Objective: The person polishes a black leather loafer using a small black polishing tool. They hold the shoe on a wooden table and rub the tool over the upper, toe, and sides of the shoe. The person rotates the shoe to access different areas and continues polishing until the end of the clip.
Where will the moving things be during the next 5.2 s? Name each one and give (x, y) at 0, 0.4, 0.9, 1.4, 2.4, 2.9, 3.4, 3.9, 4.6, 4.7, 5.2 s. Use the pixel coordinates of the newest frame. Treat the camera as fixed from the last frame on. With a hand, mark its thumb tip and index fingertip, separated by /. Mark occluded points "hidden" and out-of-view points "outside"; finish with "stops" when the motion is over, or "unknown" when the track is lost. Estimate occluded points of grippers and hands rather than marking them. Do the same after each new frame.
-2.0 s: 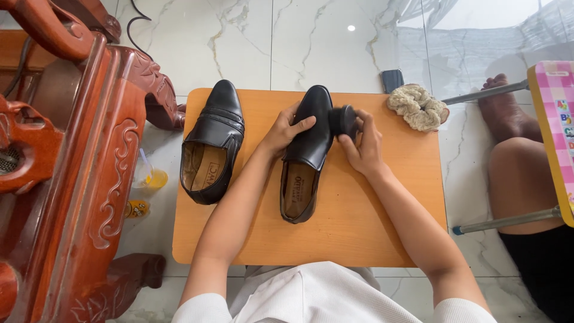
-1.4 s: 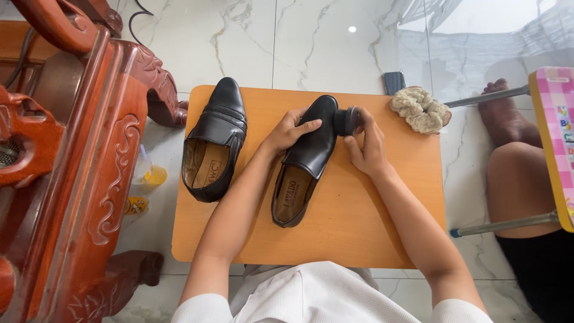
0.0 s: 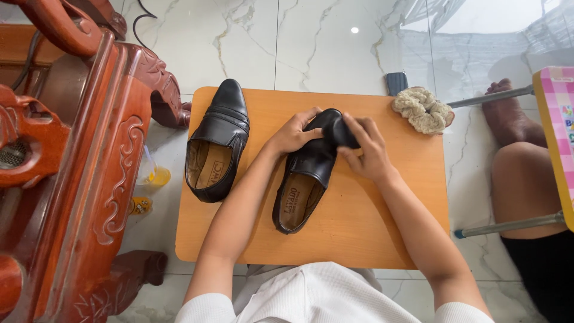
plain black leather loafer: (310, 166) (313, 172) (313, 174) (306, 177) (308, 174) (304, 167) (303, 164) (307, 163) (308, 149) stops
small black oval polishing sponge: (343, 132) (348, 123) (338, 136) (330, 141) (339, 137) (334, 135) (337, 139) (337, 161) (334, 160) (337, 148) (339, 150)
left hand: (328, 128)/(330, 118) (318, 132)/(334, 106) (327, 116)/(337, 107) (319, 118)/(334, 109) (321, 117)/(326, 110) (319, 113)/(331, 102) (319, 113)/(324, 104) (323, 111)/(326, 99) (311, 99)/(307, 85) stops
right hand: (335, 149)/(345, 113) (338, 134)/(356, 103) (328, 151)/(341, 117) (323, 160)/(334, 121) (338, 148)/(340, 126) (330, 148)/(334, 117) (347, 136)/(338, 139) (339, 160)/(343, 159) (333, 160)/(339, 161) (337, 145)/(341, 151) (340, 147)/(348, 158)

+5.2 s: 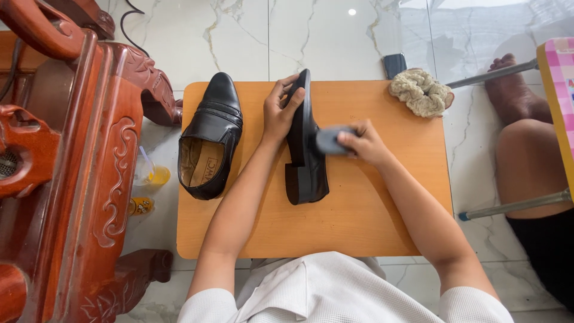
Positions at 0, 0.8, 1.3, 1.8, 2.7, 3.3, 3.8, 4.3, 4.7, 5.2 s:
plain black leather loafer: (305, 140) (304, 140) (305, 140) (304, 141) (306, 164) (299, 164) (296, 165) stops
small black oval polishing sponge: (335, 140) (336, 145) (335, 154) (338, 144) (335, 144) (342, 121) (345, 125) (341, 131) (350, 108) (347, 113)
left hand: (301, 88)/(297, 75) (297, 87)/(293, 74) (297, 88)/(294, 75) (298, 89)/(297, 77) (315, 125)/(333, 95) (304, 126)/(333, 97) (306, 134)/(332, 104) (303, 130)/(329, 104) (304, 128)/(332, 100) (300, 128)/(328, 100)
right hand: (335, 137)/(345, 148) (334, 144)/(348, 152) (332, 151)/(339, 154) (337, 141)/(345, 148) (333, 141)/(342, 145) (344, 111)/(344, 128) (347, 117)/(351, 130) (342, 128)/(351, 137) (359, 101)/(357, 121) (353, 106)/(353, 125)

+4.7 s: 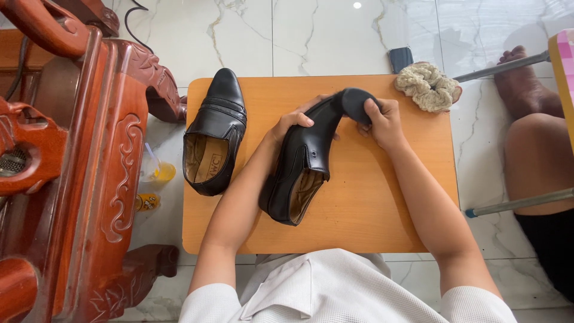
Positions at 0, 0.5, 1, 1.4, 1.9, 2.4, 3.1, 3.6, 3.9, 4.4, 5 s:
small black oval polishing sponge: (358, 106) (354, 111) (354, 111) (347, 124) (355, 118) (357, 108) (359, 114) (338, 135) (355, 117) (336, 130) (351, 115)
right hand: (366, 98)/(364, 119) (360, 104)/(360, 122) (359, 104)/(361, 124) (348, 120)/(355, 129) (356, 110)/(361, 124) (367, 99)/(363, 112) (365, 106)/(373, 116) (341, 129)/(356, 132) (360, 112)/(372, 122) (342, 124)/(356, 132) (355, 110)/(369, 121)

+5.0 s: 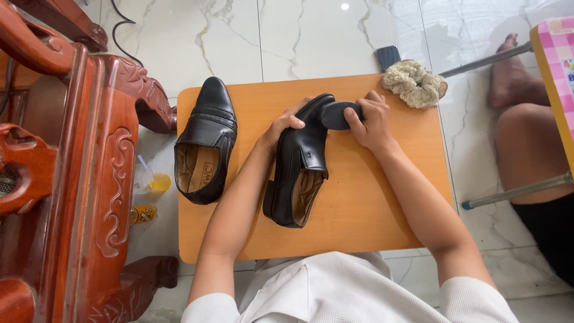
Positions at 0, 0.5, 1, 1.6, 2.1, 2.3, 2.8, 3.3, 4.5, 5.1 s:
small black oval polishing sponge: (340, 116) (322, 133) (341, 111) (333, 117) (338, 115) (336, 117) (334, 116) (342, 102) (329, 124) (319, 130)
right hand: (343, 110)/(358, 120) (324, 128)/(340, 134) (345, 107)/(357, 119) (337, 113)/(347, 122) (345, 108)/(347, 112) (347, 113)/(343, 93) (333, 132)/(342, 118) (333, 112)/(350, 86) (316, 140)/(327, 105) (313, 148)/(321, 112)

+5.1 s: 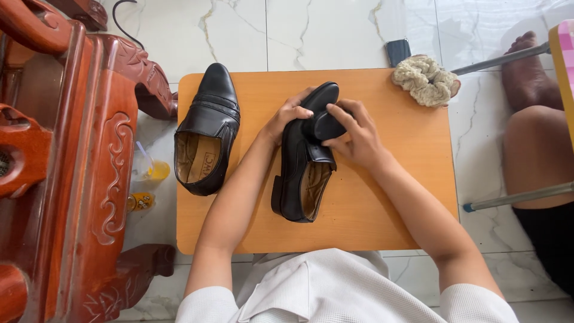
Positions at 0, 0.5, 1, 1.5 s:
plain black leather loafer: (307, 152) (307, 151) (315, 141) (308, 149)
small black oval polishing sponge: (326, 124) (352, 96) (352, 101) (344, 126)
right hand: (320, 142)/(329, 104) (340, 110)/(356, 76) (341, 116)/(352, 82) (343, 137)/(345, 110)

